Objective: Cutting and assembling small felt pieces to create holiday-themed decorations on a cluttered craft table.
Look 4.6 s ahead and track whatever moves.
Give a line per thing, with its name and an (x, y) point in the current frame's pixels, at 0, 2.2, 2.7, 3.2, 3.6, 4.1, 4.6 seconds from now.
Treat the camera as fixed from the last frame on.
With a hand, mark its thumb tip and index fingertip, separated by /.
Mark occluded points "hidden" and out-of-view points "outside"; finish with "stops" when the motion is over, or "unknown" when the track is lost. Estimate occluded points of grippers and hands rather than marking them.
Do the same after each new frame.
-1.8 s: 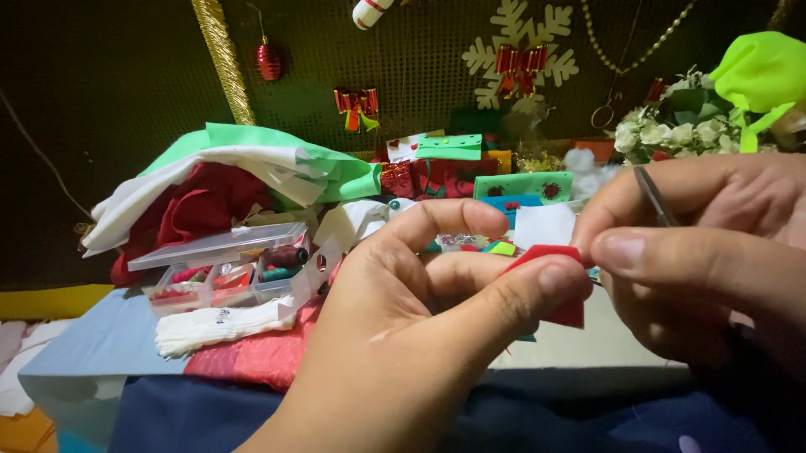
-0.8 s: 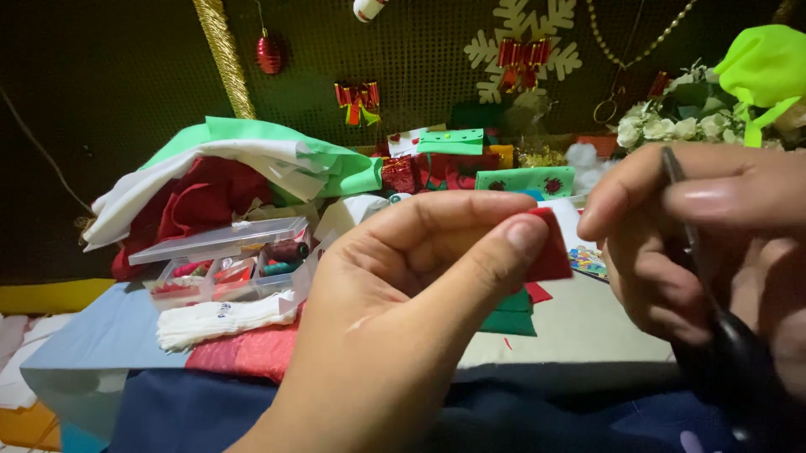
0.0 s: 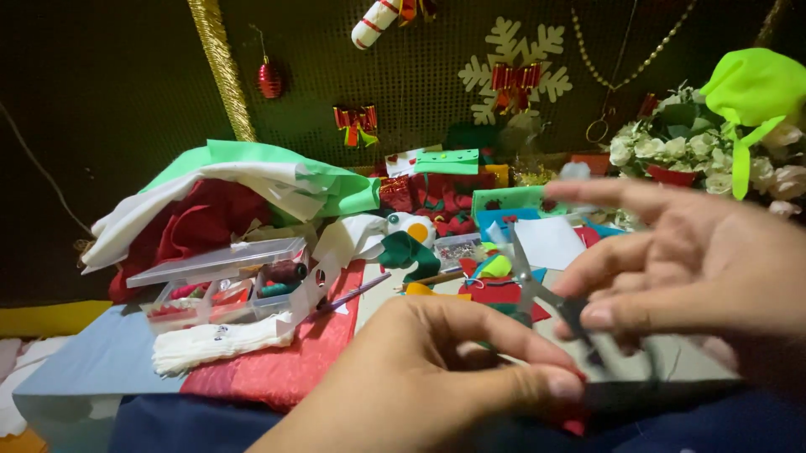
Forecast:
small red felt piece: (576, 409) (507, 250) (512, 262) (517, 270) (554, 277) (585, 333) (591, 346)
black-handled scissors: (554, 302) hidden hidden (664, 312) (664, 263) (644, 252) (632, 259)
left hand: (567, 379)/(565, 377) (494, 224)/(446, 189) (498, 234)/(449, 203) (500, 240)/(437, 217) (560, 308)/(446, 215) (587, 353)/(486, 236) (595, 363)/(491, 254)

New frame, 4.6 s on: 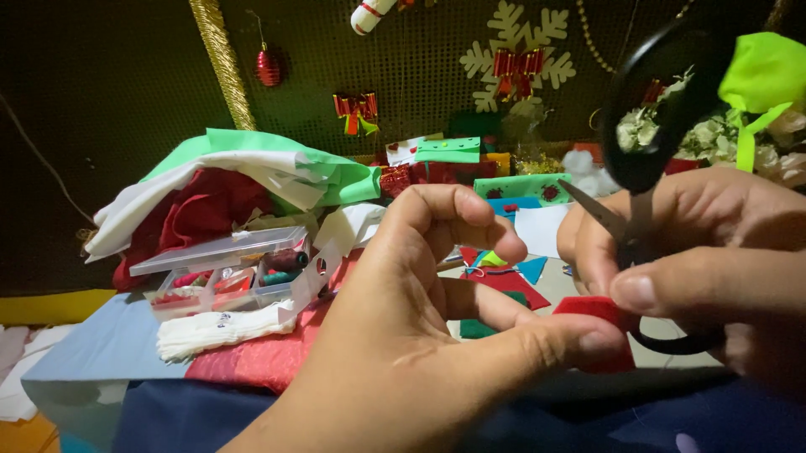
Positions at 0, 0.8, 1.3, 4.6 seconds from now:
small red felt piece: (594, 327) (594, 335) (588, 310) (559, 288)
left hand: (599, 342)/(496, 237) (598, 350)/(495, 244) (588, 316)/(529, 246) (530, 274)/(524, 252)
right hand: (632, 300)/(622, 314) (640, 302)/(620, 316) (624, 281)/(603, 297) unknown

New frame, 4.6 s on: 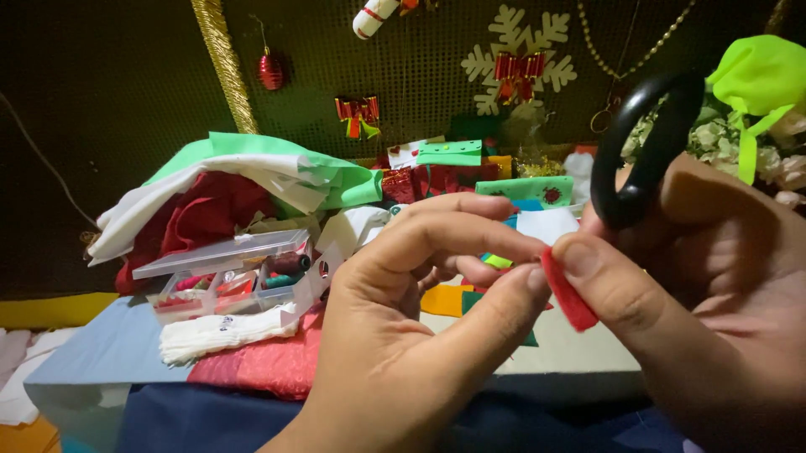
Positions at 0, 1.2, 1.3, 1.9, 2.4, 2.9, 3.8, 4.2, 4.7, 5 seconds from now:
small red felt piece: (565, 292) (545, 227) (539, 229) (506, 251) (507, 249) (524, 296) (560, 253) (539, 281) (541, 293) (567, 320)
black-handled scissors: hidden (590, 278) (584, 282) (565, 286) (576, 305) (594, 318) stops
dark green felt pouch: (503, 320) (503, 320) (503, 320) (503, 320) (503, 320) (503, 320) (504, 324) (508, 249) (517, 248) (518, 260)
left hand: (537, 278)/(530, 256) (388, 282)/(355, 285) (394, 261)/(372, 274) (501, 255)/(506, 267) (476, 288)/(503, 265) (505, 338)/(513, 318) (486, 313)/(471, 299) (484, 254)/(504, 220) (505, 215)/(523, 170) (494, 216)/(511, 182)

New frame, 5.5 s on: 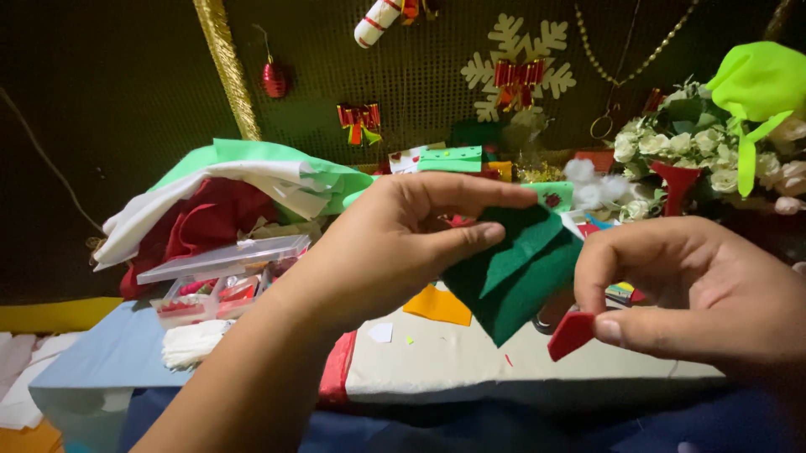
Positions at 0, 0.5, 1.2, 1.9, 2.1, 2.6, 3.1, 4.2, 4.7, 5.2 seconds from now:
small red felt piece: (572, 335) (587, 277) (576, 197) (567, 218) (563, 222) (561, 224) (563, 225) (570, 229) stops
dark green felt pouch: (510, 269) (539, 249) (540, 222) (564, 244) (566, 245) (567, 244) (572, 249) (579, 255) (581, 255) (577, 260)
left hand: (505, 232)/(537, 200) (503, 220)/(511, 196) (513, 220)/(527, 173) (529, 242)/(562, 191) (535, 242)/(561, 191) (507, 237)/(559, 195) (553, 237)/(561, 191) (542, 238)/(565, 193) (538, 240)/(570, 183) (560, 238)/(512, 165)
right hand: (589, 319)/(599, 325) (618, 278)/(612, 279) (618, 205)/(616, 214) (601, 216)/(597, 226) (589, 221)/(588, 237) (584, 225)/(600, 254) (586, 222)/(598, 250) (628, 185)/(605, 235) (573, 223)/(631, 269) (570, 235)/(606, 263)

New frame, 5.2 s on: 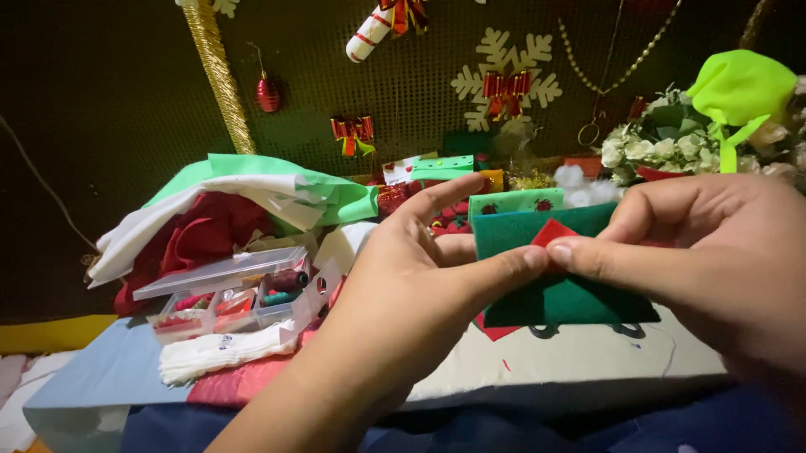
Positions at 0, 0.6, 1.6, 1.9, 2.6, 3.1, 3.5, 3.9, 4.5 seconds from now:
small red felt piece: (553, 239) (544, 227) (548, 253) (543, 262) (552, 244) (542, 240) (546, 243) (538, 262) (537, 264)
dark green felt pouch: (560, 269) (550, 249) (553, 276) (540, 278) (556, 267) (542, 257) (545, 260) (538, 273) (531, 274)
left hand: (541, 250)/(496, 179) (520, 233)/(473, 164) (544, 259)/(491, 202) (529, 234)/(484, 186) (527, 249)/(487, 205) (502, 245)/(501, 201) (515, 255)/(480, 171) (496, 238)/(498, 212) (499, 236)/(494, 215)
right hand: (553, 245)/(589, 271) (669, 152)/(639, 181) (585, 236)/(617, 188) (575, 248)/(605, 196) (574, 235)/(607, 187) (574, 236)/(583, 223) (575, 243)/(573, 176) (574, 270)/(567, 181) (571, 225)/(566, 173)

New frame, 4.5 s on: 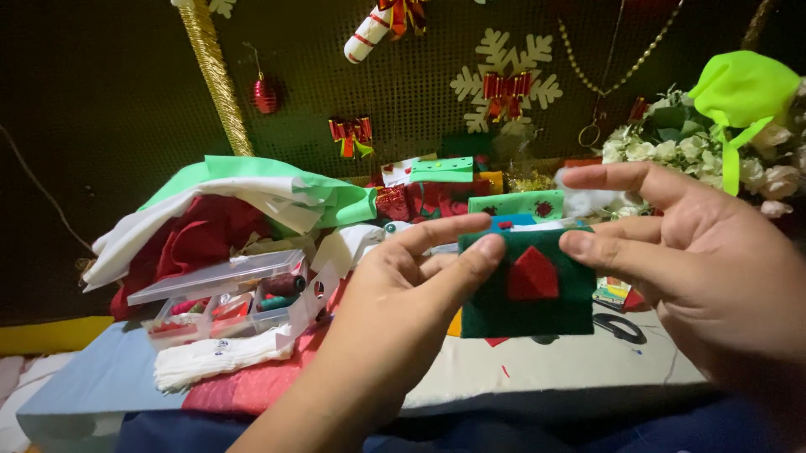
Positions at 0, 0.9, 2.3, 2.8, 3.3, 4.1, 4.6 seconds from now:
small red felt piece: (533, 274) (525, 271) (504, 278) (479, 312) (475, 314) (474, 329) (472, 327)
dark green felt pouch: (526, 284) (529, 284) (503, 296) (486, 322) (483, 326) (477, 343) (472, 339)
left hand: (493, 247)/(489, 224) (488, 264)/(468, 229) (485, 286)/(496, 238) (490, 358)/(464, 290) (498, 381)/(465, 308) (498, 395)/(466, 318) (495, 391)/(459, 318)
right hand: (567, 234)/(562, 181) (551, 270)/(553, 201) (538, 301)/(515, 250) (508, 318)/(482, 293) (506, 331)/(478, 313) (502, 349)/(473, 331) (500, 349)/(469, 327)

